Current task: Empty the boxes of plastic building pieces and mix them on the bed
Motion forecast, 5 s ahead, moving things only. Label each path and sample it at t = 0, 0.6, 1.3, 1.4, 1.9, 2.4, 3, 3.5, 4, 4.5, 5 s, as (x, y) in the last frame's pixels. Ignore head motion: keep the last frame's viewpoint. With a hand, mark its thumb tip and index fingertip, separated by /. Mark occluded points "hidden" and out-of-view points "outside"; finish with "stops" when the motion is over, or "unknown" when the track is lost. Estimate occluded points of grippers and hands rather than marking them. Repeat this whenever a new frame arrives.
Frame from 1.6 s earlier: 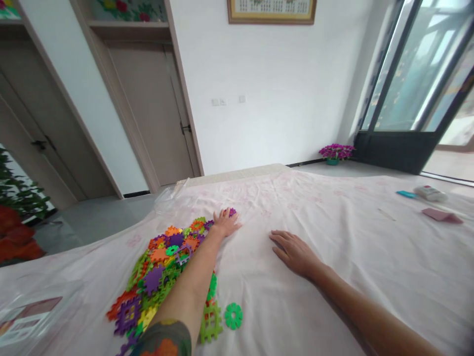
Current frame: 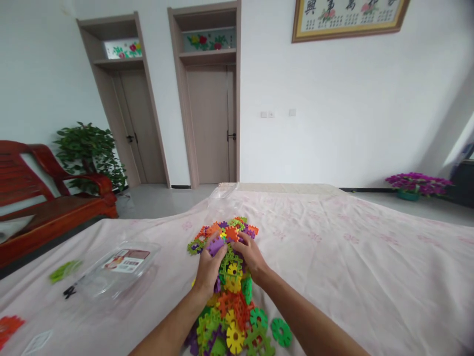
pile of colorful plastic building pieces: (228, 282) (224, 273) (224, 295) (224, 296) (225, 303) (228, 298) (228, 283) (225, 268) (237, 271) (248, 273) (257, 280)
left hand: (224, 243)/(217, 231) (215, 230)/(210, 225) (215, 237)/(221, 238) (215, 248)/(219, 241) (221, 330)/(221, 277) (223, 267)/(219, 235) (226, 325)/(222, 279) (237, 259)/(224, 229) unknown
right hand: (231, 242)/(230, 233) (241, 226)/(241, 223) (233, 258)/(224, 242) (238, 269)/(228, 243) (243, 323)/(237, 262) unknown

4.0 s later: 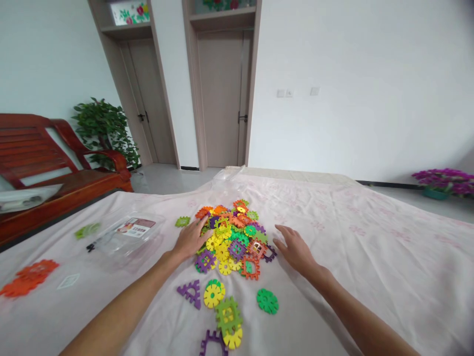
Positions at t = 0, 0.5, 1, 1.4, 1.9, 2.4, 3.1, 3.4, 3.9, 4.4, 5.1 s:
pile of colorful plastic building pieces: (235, 246) (246, 250) (254, 257) (256, 254) (270, 257) (261, 261) (262, 264) (270, 265) (272, 268) (279, 259) (275, 249)
right hand: (277, 239)/(275, 227) (299, 233)/(292, 229) (313, 231)/(303, 228) (308, 230)/(298, 230) (313, 231)/(302, 231) (311, 231)/(300, 230) (309, 231)/(298, 229) (310, 232)/(299, 229) (309, 232)/(299, 230) (309, 232)/(300, 230) (312, 231)/(302, 229)

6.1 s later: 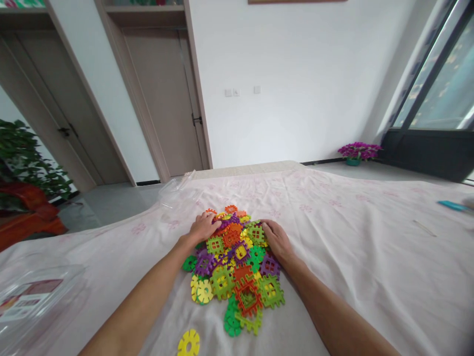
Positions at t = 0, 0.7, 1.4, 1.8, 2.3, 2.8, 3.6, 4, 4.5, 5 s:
pile of colorful plastic building pieces: (236, 263) (234, 271) (232, 279) stops
right hand: (264, 224)/(258, 223) (263, 224)/(256, 222) (261, 225)/(256, 224) (254, 229)/(251, 225) (249, 229)/(246, 225) (253, 225)/(247, 220) (256, 230)/(255, 230) (258, 229)/(259, 231) (263, 222)/(266, 225) (265, 221)/(267, 224)

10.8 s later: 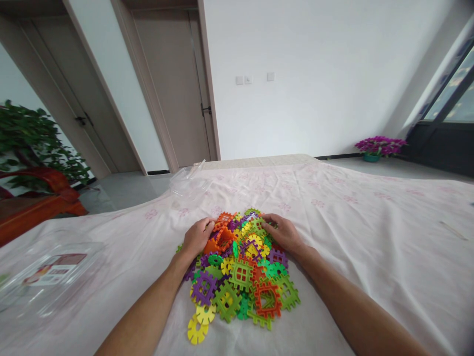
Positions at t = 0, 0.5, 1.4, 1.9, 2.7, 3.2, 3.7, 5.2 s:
left hand: (214, 223)/(217, 222) (212, 223)/(216, 223) (218, 239)/(221, 224) (220, 255)/(227, 225) (216, 228)/(218, 222) stops
right hand: (264, 224)/(260, 220) (275, 212)/(268, 211) (276, 215)/(272, 212) (265, 229)/(257, 220) (270, 229)/(259, 220) stops

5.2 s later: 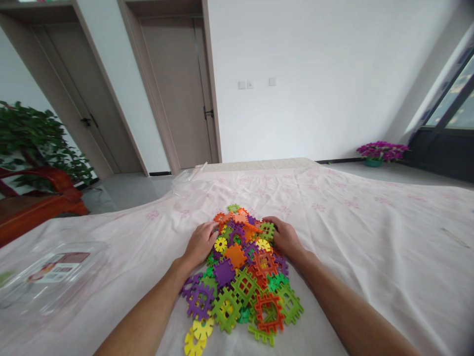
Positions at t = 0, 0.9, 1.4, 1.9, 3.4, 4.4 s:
pile of colorful plastic building pieces: (241, 272) (240, 271) (240, 270) (241, 272) (254, 267) (250, 266)
left hand: (217, 232)/(221, 225) (217, 232)/(220, 225) (220, 234)/(226, 227) (228, 230)/(229, 217) (248, 263)/(259, 239) (236, 236)/(231, 216)
right hand: (273, 231)/(262, 222) (272, 232)/(262, 222) (273, 228)/(264, 220) (267, 217)/(260, 216) (272, 218)/(258, 224) (262, 228)/(260, 226)

